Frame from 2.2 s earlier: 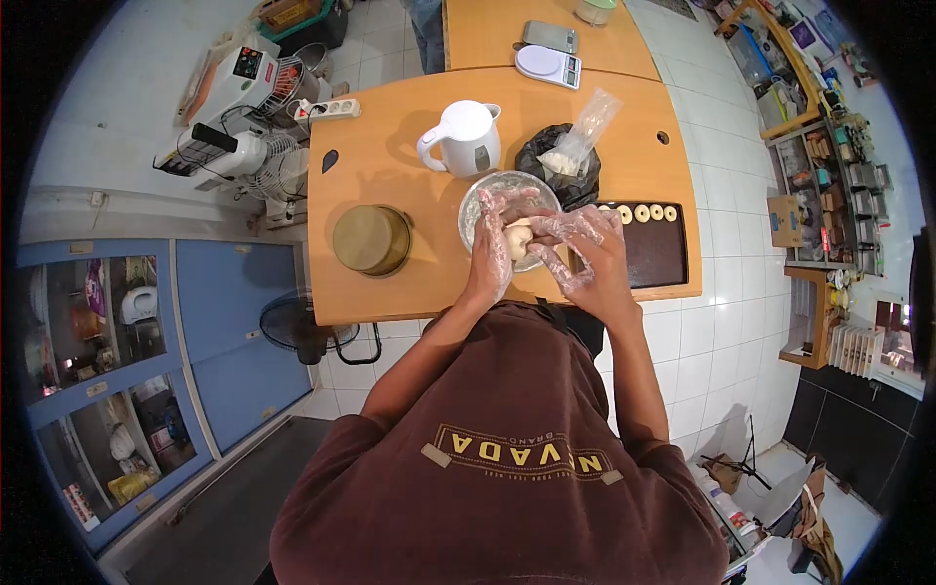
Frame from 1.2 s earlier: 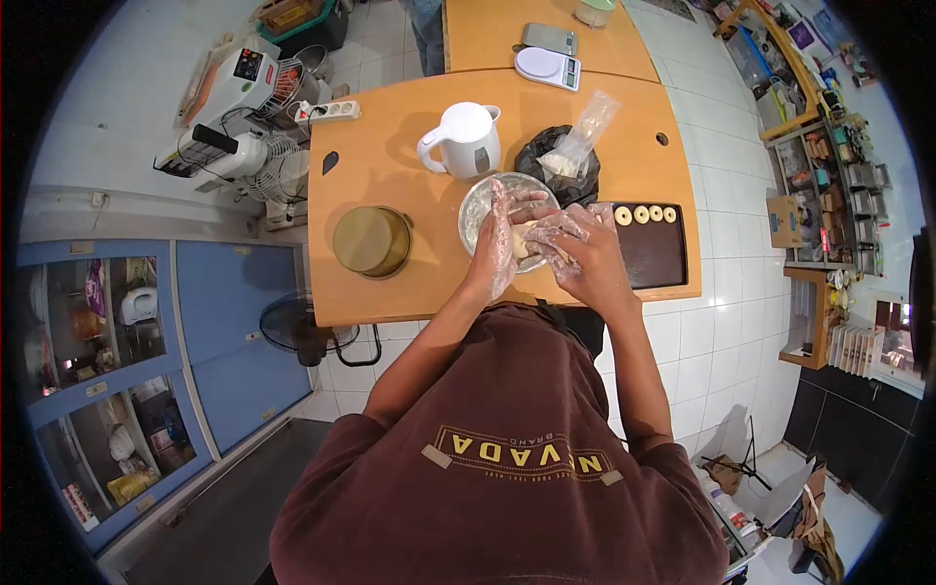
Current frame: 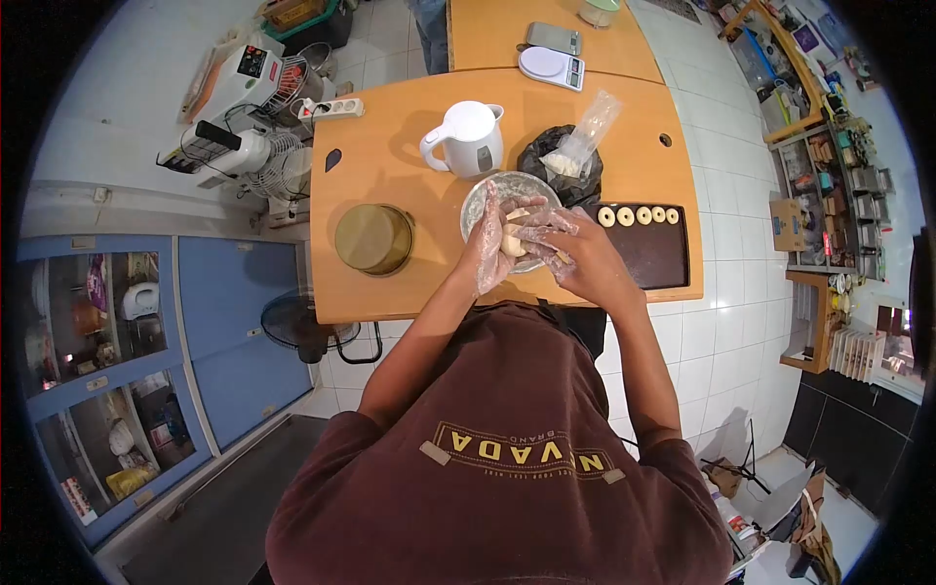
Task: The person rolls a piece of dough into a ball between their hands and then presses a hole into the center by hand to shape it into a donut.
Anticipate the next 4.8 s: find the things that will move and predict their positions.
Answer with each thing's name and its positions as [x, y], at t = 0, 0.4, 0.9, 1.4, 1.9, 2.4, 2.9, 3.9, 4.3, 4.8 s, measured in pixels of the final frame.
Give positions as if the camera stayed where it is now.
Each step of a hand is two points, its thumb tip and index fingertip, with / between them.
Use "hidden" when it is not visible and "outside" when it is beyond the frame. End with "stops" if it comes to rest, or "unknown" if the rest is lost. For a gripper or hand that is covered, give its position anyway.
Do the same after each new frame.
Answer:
small round piece of pale dough: [513, 241] [517, 242] [521, 228] [533, 230] [522, 234] [530, 228] [545, 223] [559, 266] [556, 276] [549, 271]
left hand: [485, 182]/[540, 201] [499, 187]/[543, 206] [503, 187]/[548, 201] [511, 189]/[556, 204] [507, 183]/[568, 193] [516, 179]/[571, 182] [533, 179]/[580, 175] [540, 220]/[580, 208] [537, 233]/[576, 227] [512, 228]/[558, 207]
right hand: [555, 265]/[528, 234] [546, 250]/[532, 227] [545, 244]/[539, 222] [550, 232]/[549, 214] [548, 254]/[543, 226] [557, 239]/[549, 220] [570, 233]/[561, 216] [582, 277]/[574, 256] [580, 281]/[570, 267] [573, 277]/[568, 261]

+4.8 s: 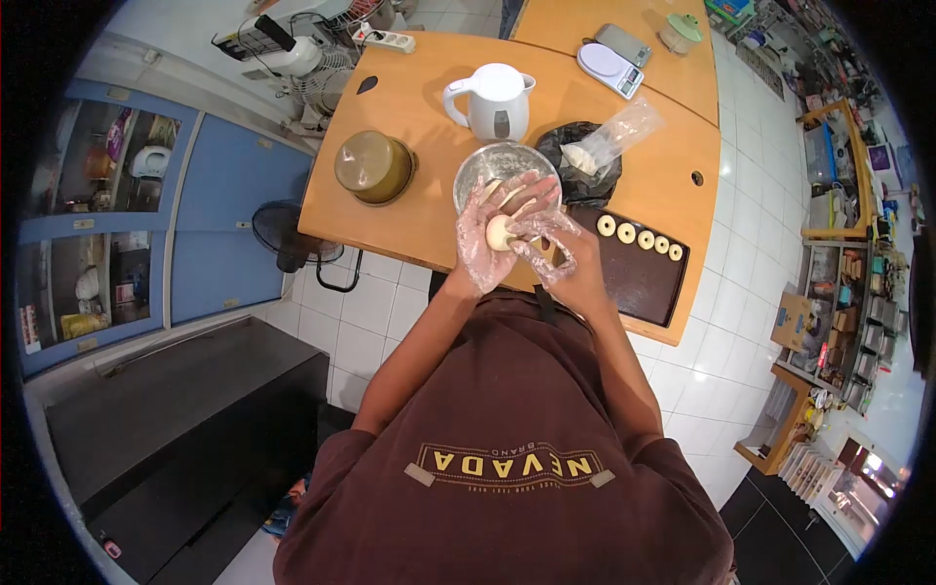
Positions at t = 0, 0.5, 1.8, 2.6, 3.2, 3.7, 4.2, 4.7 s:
small round piece of pale dough: [500, 233] [507, 228] [507, 212] [503, 213] stops
left hand: [477, 178]/[535, 175] [487, 170]/[548, 179] [449, 154]/[534, 137] unknown
right hand: [523, 247]/[521, 228] [530, 237]/[525, 218] [509, 220]/[581, 150] [507, 210]/[563, 160] [496, 207]/[557, 158] [505, 201]/[563, 156] [500, 227]/[510, 199] [475, 228]/[538, 157]

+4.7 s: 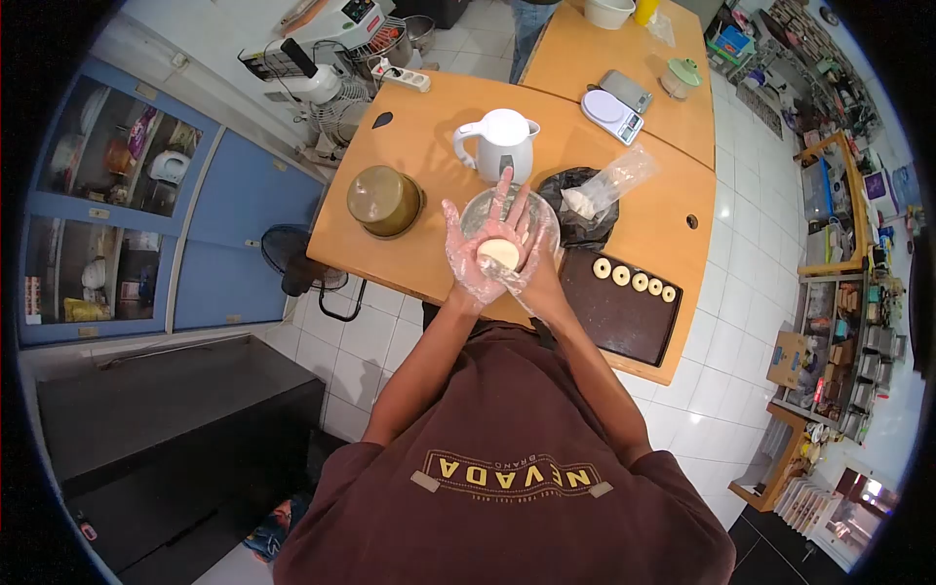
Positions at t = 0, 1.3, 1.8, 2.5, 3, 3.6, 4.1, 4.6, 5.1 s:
small round piece of pale dough: [499, 256] [492, 235] [491, 242] [490, 251] [499, 250] [495, 255] [500, 251] [488, 253] [494, 256]
left hand: [436, 201]/[507, 172] [431, 190]/[500, 162] [428, 196]/[499, 166] [430, 204]/[501, 176] [435, 206]/[502, 179] [438, 209]/[503, 185] [437, 210]/[501, 181] [426, 208]/[497, 177] [445, 202]/[494, 197]
right hand: [477, 265]/[538, 202] [477, 246]/[541, 185] [489, 246]/[546, 192] [494, 244]/[531, 209] [483, 250]/[537, 209] [497, 242]/[555, 197] [481, 251]/[527, 202] [494, 246]/[544, 205] [494, 263]/[502, 239]

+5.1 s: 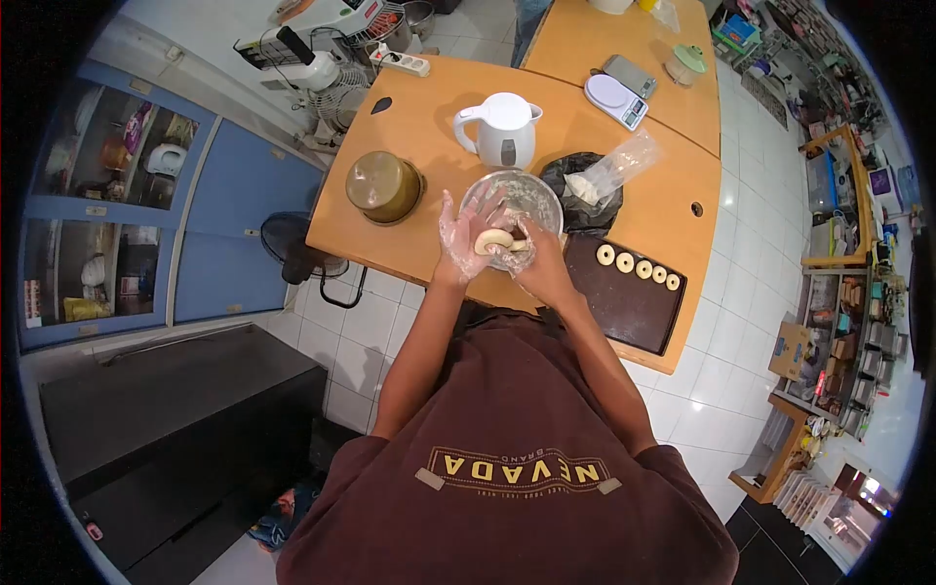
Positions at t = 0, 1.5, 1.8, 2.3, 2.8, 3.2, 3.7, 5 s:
small round piece of pale dough: [494, 241] [516, 218] [521, 217] [524, 221] [528, 221] [528, 224] [532, 223] [525, 227]
left hand: [444, 187]/[495, 181] [503, 230]/[503, 204] [503, 228]/[500, 201] [513, 237]/[510, 206] [521, 249]/[515, 205] [511, 233]/[512, 206] [517, 243]/[517, 210] [515, 233]/[517, 190]
right hand: [494, 249]/[503, 225] [518, 222]/[528, 196] [520, 222]/[530, 198] [524, 225]/[537, 198] [527, 228]/[544, 197] [527, 231]/[541, 196] [532, 228]/[545, 198] [519, 234]/[527, 208]

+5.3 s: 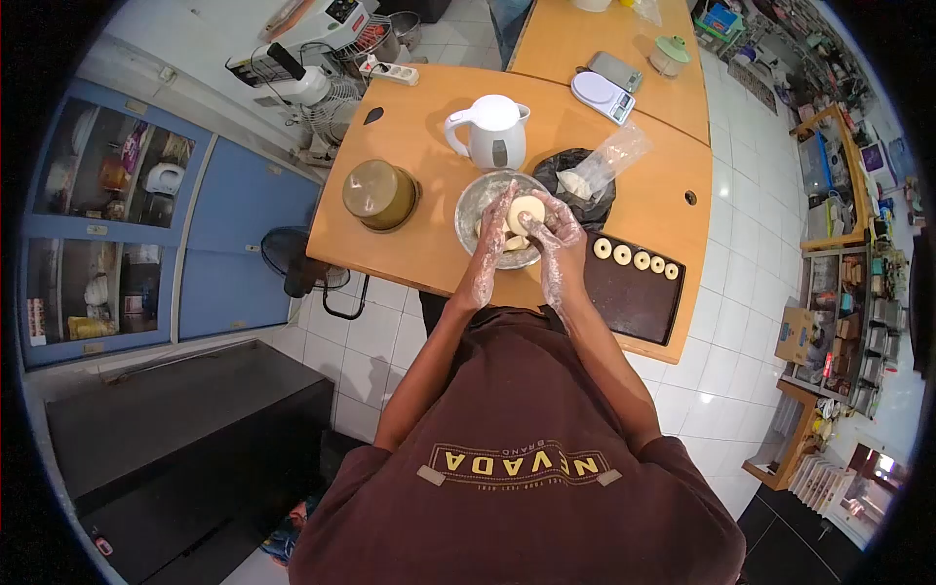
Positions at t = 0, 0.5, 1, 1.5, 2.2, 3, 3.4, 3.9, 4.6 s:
small round piece of pale dough: [525, 215] [512, 226] [515, 220] [500, 230] [503, 223] [503, 229] [511, 218] [505, 229] [508, 226]
left hand: [500, 234]/[509, 194] [470, 216]/[500, 178] [446, 201]/[490, 162] [426, 192]/[472, 147] [431, 201]/[484, 157] [434, 196]/[492, 158] [435, 191]/[493, 161] [443, 174]/[499, 154] [457, 173]/[508, 156]
right hand: [524, 218]/[531, 195] [510, 230]/[516, 203] [515, 222]/[524, 198] [499, 238]/[507, 208] [500, 230]/[514, 200] [500, 234]/[511, 202] [508, 222]/[523, 189] [502, 234]/[517, 199] [504, 231]/[515, 196]

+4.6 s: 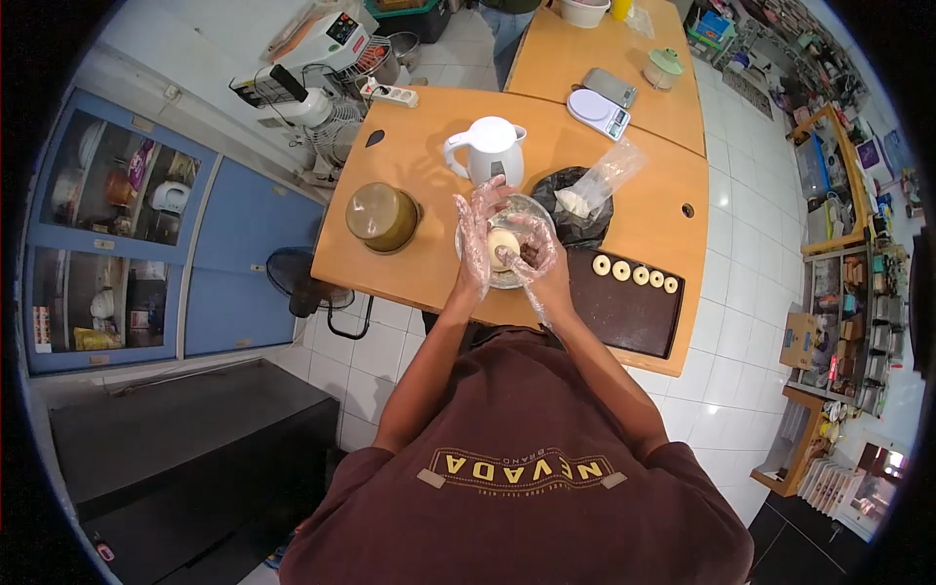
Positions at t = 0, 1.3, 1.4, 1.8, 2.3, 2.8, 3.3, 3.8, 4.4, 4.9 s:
small round piece of pale dough: [503, 247] [526, 232] [525, 233] [519, 236] [518, 234] [521, 235] [514, 237] [518, 236] [510, 244] [512, 244]
left hand: [453, 198]/[502, 179] [519, 255]/[514, 223] [514, 252]/[512, 220] [506, 251]/[502, 223] [505, 259]/[505, 219] [514, 259]/[509, 224] [501, 253]/[497, 225] [509, 253]/[504, 220] [503, 253]/[495, 222] [503, 254]/[495, 218]
right hand: [499, 252]/[510, 218] [526, 235]/[540, 211] [526, 235]/[540, 210] [518, 237]/[528, 211] [518, 238]/[531, 209] [519, 240]/[531, 214] [514, 243]/[526, 209] [517, 242]/[528, 211] [512, 251]/[517, 221] [514, 248]/[519, 218]

